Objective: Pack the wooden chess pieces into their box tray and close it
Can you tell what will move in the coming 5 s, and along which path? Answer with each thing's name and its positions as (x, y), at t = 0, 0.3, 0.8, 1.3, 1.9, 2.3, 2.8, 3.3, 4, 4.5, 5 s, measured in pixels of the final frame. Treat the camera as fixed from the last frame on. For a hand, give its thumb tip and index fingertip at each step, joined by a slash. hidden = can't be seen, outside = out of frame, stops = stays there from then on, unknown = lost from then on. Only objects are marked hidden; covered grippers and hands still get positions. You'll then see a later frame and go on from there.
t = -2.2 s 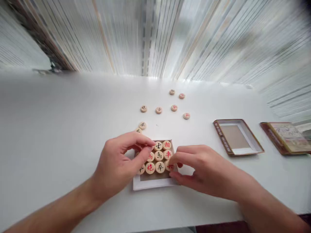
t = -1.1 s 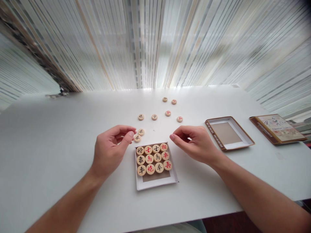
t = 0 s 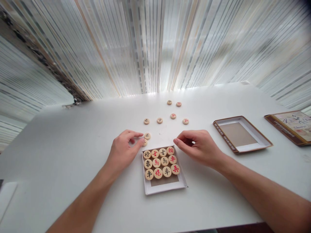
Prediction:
round wooden chess piece with black 卒 character: (147, 136) (148, 136) (148, 140) (155, 151) (165, 157) (167, 157) (167, 158) (163, 155) (155, 150) (149, 144) (138, 135)
left hand: (145, 139)/(144, 136) (149, 137)/(147, 134) (149, 144)/(146, 139) (159, 156)/(150, 152) (167, 158)/(165, 158) (168, 159)/(170, 152) (168, 159)/(170, 154) (163, 155)/(164, 152) (156, 149)/(157, 148) (151, 144)/(151, 142) (138, 134)/(138, 135)
right hand: (176, 140)/(181, 148) (175, 142)/(180, 150) (176, 143)/(180, 150) (175, 144)/(170, 145) (168, 162)/(167, 160) (168, 163)/(168, 161) (168, 165)/(167, 161) (173, 159)/(172, 161) (179, 171)/(182, 170) (179, 171)/(182, 170) (172, 176)/(179, 179)

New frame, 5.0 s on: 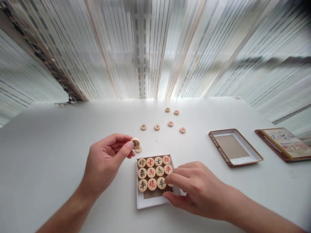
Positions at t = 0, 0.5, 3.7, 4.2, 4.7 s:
round wooden chess piece with black 卒 character: (135, 143) (128, 138) (133, 141) (133, 141) (135, 143)
left hand: (134, 141)/(134, 142) (128, 136)/(127, 137) (133, 138)/(132, 139) (134, 139)/(132, 140) (136, 140)/(134, 141)

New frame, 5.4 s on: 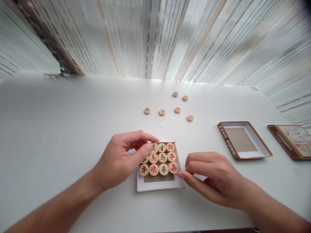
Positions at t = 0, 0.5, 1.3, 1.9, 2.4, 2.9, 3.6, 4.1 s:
round wooden chess piece with black 卒 character: (154, 148) (164, 159) (142, 133) (145, 134) (155, 147) (165, 161) (171, 160) (163, 149)
left hand: (153, 145)/(158, 145) (164, 165)/(168, 153) (148, 138)/(142, 132) (150, 134)/(147, 129) (157, 145)/(156, 139) (168, 167)/(169, 154) (170, 162)/(172, 153) (165, 157)/(165, 141)
right hand: (183, 172)/(198, 187) (185, 167)/(202, 179) (183, 145)/(183, 149) (184, 144)/(199, 160) (188, 135)/(187, 149) (175, 156)/(183, 174) (174, 159)/(172, 165) (161, 149)/(165, 151)

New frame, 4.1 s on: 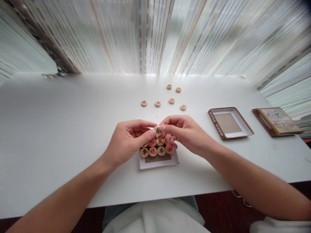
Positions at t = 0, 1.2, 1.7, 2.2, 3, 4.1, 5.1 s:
round wooden chess piece with black 卒 character: (158, 131) (165, 135) (165, 137) (168, 139) (164, 135) (165, 138) (167, 143)
left hand: (160, 136)/(161, 125) (166, 143)/(170, 128) (167, 142)/(171, 129) (169, 147)/(175, 132) (163, 144)/(165, 130) (164, 146)/(167, 135) (170, 150)/(173, 139)
right hand: (157, 129)/(160, 133) (163, 146)/(163, 137) (164, 138)/(163, 139) (165, 148)/(168, 144) (166, 141)/(164, 131) (167, 134)/(164, 150) (164, 140)/(171, 151)

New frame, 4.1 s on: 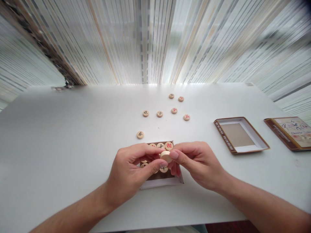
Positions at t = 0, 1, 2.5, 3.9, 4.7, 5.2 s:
round wooden chess piece with black 卒 character: (166, 157) (169, 163) (166, 155) (161, 169) (145, 184) (145, 183)
left hand: (165, 164)/(168, 153) (172, 170)/(175, 158) (165, 155)/(180, 157) (160, 156)/(160, 142) (146, 140)/(148, 139) (146, 139)/(149, 139)
right hand: (168, 153)/(165, 170) (165, 161)/(173, 171) (169, 162)/(164, 151) (164, 171)/(162, 168) (148, 187)/(147, 182) (151, 196)/(147, 190)

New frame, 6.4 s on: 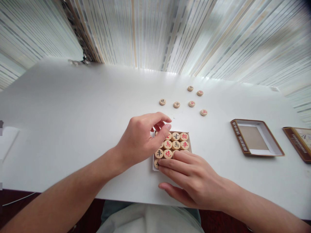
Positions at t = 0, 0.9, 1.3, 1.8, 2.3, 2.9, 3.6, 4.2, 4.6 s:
round wooden chess piece with black 卒 character: (156, 120) (156, 120) (156, 120) (156, 120) (155, 120) (156, 117) (165, 109) (181, 109) (181, 109)
left hand: (169, 125)/(171, 125) (169, 127)/(172, 125) (168, 125)/(171, 125) (160, 115)/(162, 116) (158, 121)/(157, 116) (157, 119)/(156, 118) (169, 108)/(167, 108) (182, 109)/(182, 107) (181, 111)/(183, 108)
right hand: (162, 184)/(159, 173) (166, 181)/(158, 171) (167, 179)/(159, 174) (189, 147)/(182, 149) (184, 118)/(176, 120) (182, 118)/(176, 120) (190, 104)/(179, 109) (179, 109)/(176, 111) (182, 106)/(177, 110)

